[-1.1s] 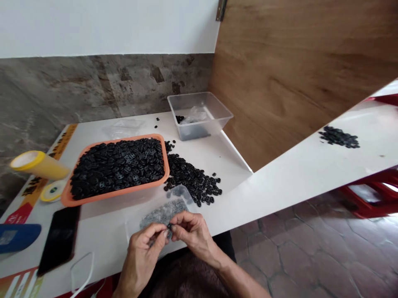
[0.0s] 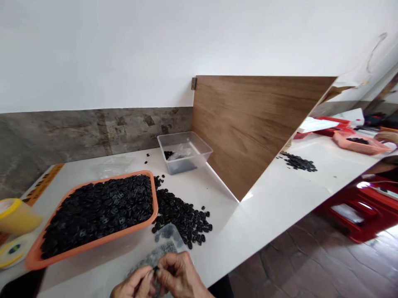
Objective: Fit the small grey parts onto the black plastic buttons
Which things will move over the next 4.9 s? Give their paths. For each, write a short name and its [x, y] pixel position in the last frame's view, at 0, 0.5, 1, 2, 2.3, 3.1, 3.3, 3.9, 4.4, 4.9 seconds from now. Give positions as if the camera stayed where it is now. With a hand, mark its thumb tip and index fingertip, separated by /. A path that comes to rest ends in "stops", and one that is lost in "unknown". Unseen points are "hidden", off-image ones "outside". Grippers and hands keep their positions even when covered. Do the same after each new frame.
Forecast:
black plastic button: hidden hidden hidden hidden hidden [145, 197] [141, 234] [144, 257] [140, 267] [143, 274]
small grey part: hidden hidden hidden hidden hidden hidden [160, 252] [153, 247] [154, 253] [157, 265]
right hand: [158, 268]/[160, 276] [156, 262]/[157, 271] [156, 265]/[158, 275] [199, 239]/[200, 249] [201, 231]/[201, 242] [152, 276]/[150, 280] [160, 251]/[159, 260] [154, 249]/[153, 257] [156, 252]/[156, 261] [159, 264]/[159, 278]

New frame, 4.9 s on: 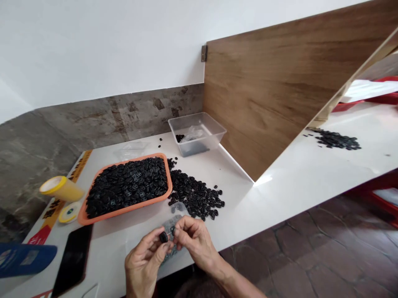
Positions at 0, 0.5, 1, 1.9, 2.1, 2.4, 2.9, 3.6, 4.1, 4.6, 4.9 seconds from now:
black plastic button: [163, 237] [169, 238] [169, 236] [169, 232] [170, 230] [171, 231] [169, 232] [170, 235] stops
left hand: [167, 241]/[163, 229] [172, 245]/[168, 231] [171, 243]/[169, 230] [169, 233]/[173, 233] [171, 232]/[175, 230] [172, 231]/[175, 230] [169, 232]/[172, 231] [169, 234]/[175, 232] [166, 234]/[172, 234] [169, 235]/[176, 235] [168, 235]/[176, 235]
right hand: [175, 230]/[176, 240] [175, 235]/[178, 244] [173, 232]/[177, 242] [171, 230]/[178, 240] [172, 228]/[177, 241] [173, 230]/[176, 241] [170, 234]/[176, 241] stops

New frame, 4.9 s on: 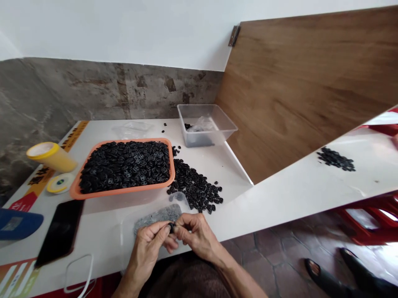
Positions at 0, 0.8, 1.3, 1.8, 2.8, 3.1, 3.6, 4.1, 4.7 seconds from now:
black plastic button: [172, 227] [171, 230] [171, 227] [172, 227] [176, 238] [178, 239] [177, 236] [177, 233] [172, 221]
left hand: [171, 225]/[177, 225] [169, 227]/[173, 236] [169, 226]/[174, 226] [172, 224]/[175, 224] [177, 235]/[184, 233] [179, 235]/[188, 237] [179, 232]/[188, 233] [179, 229]/[188, 233] [173, 219]/[177, 219]
right hand: [173, 227]/[178, 237] [173, 227]/[179, 236] [172, 227]/[177, 236] [174, 226]/[175, 233] [180, 236]/[171, 227] [181, 238]/[172, 228] [181, 235]/[173, 225] [180, 231]/[173, 223] [215, 213]/[202, 213]

